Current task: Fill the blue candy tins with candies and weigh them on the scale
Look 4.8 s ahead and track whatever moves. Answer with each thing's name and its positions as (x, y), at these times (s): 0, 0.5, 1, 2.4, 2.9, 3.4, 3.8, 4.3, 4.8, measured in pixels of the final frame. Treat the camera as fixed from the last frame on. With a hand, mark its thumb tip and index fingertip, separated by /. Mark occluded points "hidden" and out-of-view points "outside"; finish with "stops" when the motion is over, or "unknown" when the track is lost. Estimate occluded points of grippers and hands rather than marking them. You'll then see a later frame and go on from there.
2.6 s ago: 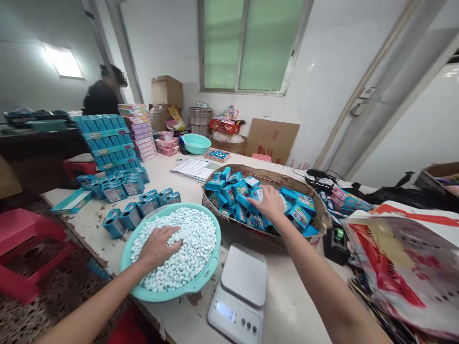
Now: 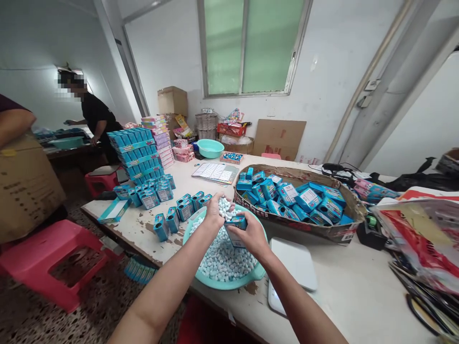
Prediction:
blue candy tin: (236, 229) (236, 223) (239, 223) (251, 223) (236, 225) (236, 222) (236, 218) (237, 222) (255, 225)
left hand: (224, 191)/(223, 196) (231, 189)/(225, 193) (237, 188)/(232, 192) (237, 226)/(230, 224) (227, 190)/(223, 196) (234, 186)/(228, 194) (236, 184)/(229, 192) (238, 186)/(230, 194) (237, 220)/(236, 215)
right hand: (231, 226)/(236, 217) (230, 221)/(234, 213) (233, 221)/(238, 213) (246, 219)/(251, 211) (232, 224)/(235, 213) (231, 219)/(234, 210) (231, 218)/(235, 209) (232, 221)/(236, 211) (254, 225)/(259, 215)

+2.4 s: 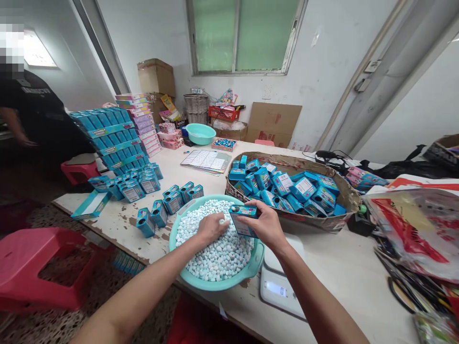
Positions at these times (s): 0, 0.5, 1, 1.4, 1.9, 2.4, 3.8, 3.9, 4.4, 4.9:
blue candy tin: (244, 220) (227, 221) (227, 219) (228, 214) (229, 218) (249, 222) (292, 242) stops
blue candy tin: hidden hidden hidden hidden hidden hidden (307, 184) (293, 192) (230, 222) (229, 221)
handful of white candies: hidden hidden hidden hidden hidden hidden (212, 214) (214, 216) (220, 200) (221, 203)
left hand: (228, 221)/(221, 220) (217, 184)/(213, 190) (225, 179)/(218, 187) (227, 177)/(220, 185) (230, 179)/(221, 188) (228, 215)/(227, 209) (211, 200)/(215, 203) (213, 201)/(215, 204) (222, 181)/(216, 182) (224, 180)/(217, 184)
right hand: (239, 216)/(244, 206) (223, 221)/(226, 209) (222, 216)/(225, 205) (222, 214)/(226, 204) (223, 218)/(227, 206) (247, 223)/(253, 211) (307, 181)/(313, 172) (299, 186)/(303, 177) (222, 218)/(227, 207) (220, 216)/(231, 203)

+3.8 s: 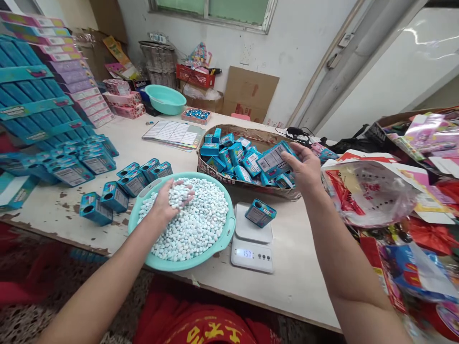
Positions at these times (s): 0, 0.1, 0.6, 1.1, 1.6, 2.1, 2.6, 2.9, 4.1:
blue candy tin: (277, 160) (264, 168) (198, 204) (197, 203) (199, 203) (201, 204) (207, 200) (209, 203) (195, 205)
handful of white candies: (179, 196) (181, 199) (184, 181) (186, 184) (190, 182) hidden hidden hidden hidden
left hand: (177, 181)/(182, 184) (180, 182)/(183, 185) (185, 158)/(178, 160) (188, 157)/(181, 162) (200, 158)/(192, 164) (183, 155)/(187, 167) (199, 207)/(197, 204) (188, 183)/(183, 187) (187, 154)/(184, 171)
right hand: (277, 157)/(283, 148) (270, 162)/(274, 153) (188, 201)/(194, 188) (186, 199)/(199, 183) (188, 200)/(200, 187) (194, 201)/(205, 188) (201, 195)/(212, 185) (200, 197)/(211, 187) (185, 201)/(195, 188)

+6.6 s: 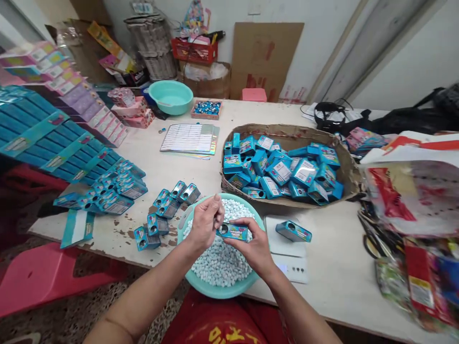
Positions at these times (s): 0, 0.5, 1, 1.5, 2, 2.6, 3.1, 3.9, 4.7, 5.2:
blue candy tin: (293, 231) (293, 231) (293, 231) (289, 235) (260, 237) (274, 240) (298, 235) (300, 233) (204, 163) (177, 170)
blue candy tin: (233, 232) (337, 288) (334, 270) (340, 277) (340, 277) (340, 277) (340, 277) (340, 277) (309, 250) (293, 235)
left hand: (222, 195)/(220, 211) (221, 239)/(223, 233) (233, 236)/(233, 224) (241, 212)/(247, 214) (239, 215)/(242, 217) (238, 223)/(239, 220) (230, 216)/(229, 215) (259, 220)/(261, 217) (202, 169)/(201, 158) (182, 170)/(177, 164)
right hand: (226, 236)/(233, 223) (347, 292)/(362, 292) (329, 262)/(349, 263) (284, 240)/(291, 229) (257, 242)/(263, 231) (274, 244)/(281, 234) (293, 240)/(305, 231) (321, 330)/(323, 328) unknown

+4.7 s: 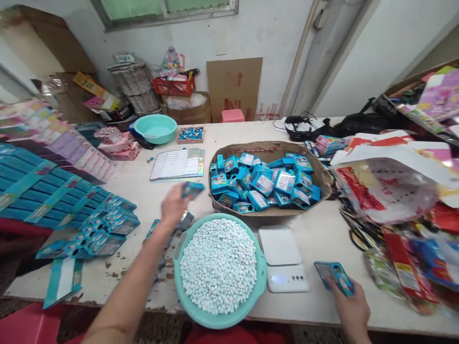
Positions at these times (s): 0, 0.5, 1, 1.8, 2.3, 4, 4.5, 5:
blue candy tin: (191, 190) (168, 199) (165, 203) stops
blue candy tin: (303, 257) (286, 245) (285, 242) (285, 242) (244, 240) (151, 217) stops
blue candy tin: hidden hidden hidden hidden hidden (248, 254) (251, 267) (254, 281)
left hand: (190, 197)/(189, 186) (172, 199)/(167, 194) (239, 251)/(238, 248) (229, 244)/(225, 248) (233, 245)/(237, 229) (226, 250)/(223, 245) (209, 247)/(213, 248) unknown

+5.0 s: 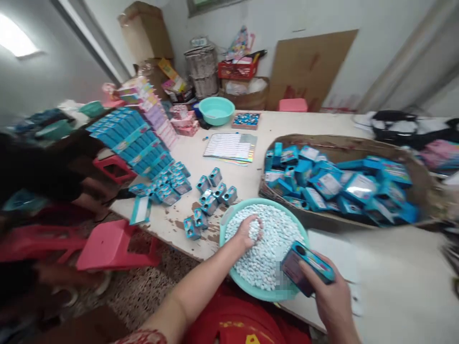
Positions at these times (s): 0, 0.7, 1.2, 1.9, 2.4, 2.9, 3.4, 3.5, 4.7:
blue candy tin: (307, 269) (281, 251) (282, 243) (282, 240) (283, 235) (305, 255) (291, 248) (282, 248) (284, 243)
handful of white candies: (261, 233) (271, 229) (274, 226) (273, 224) hidden hidden hidden hidden hidden
right hand: (303, 264)/(308, 254) (274, 248)/(277, 239) (275, 245)/(280, 235) (274, 240)/(278, 228) (277, 238)/(282, 228) (297, 254)/(304, 245) (285, 250)/(291, 241) (276, 247)/(281, 238) (279, 243)/(284, 234)

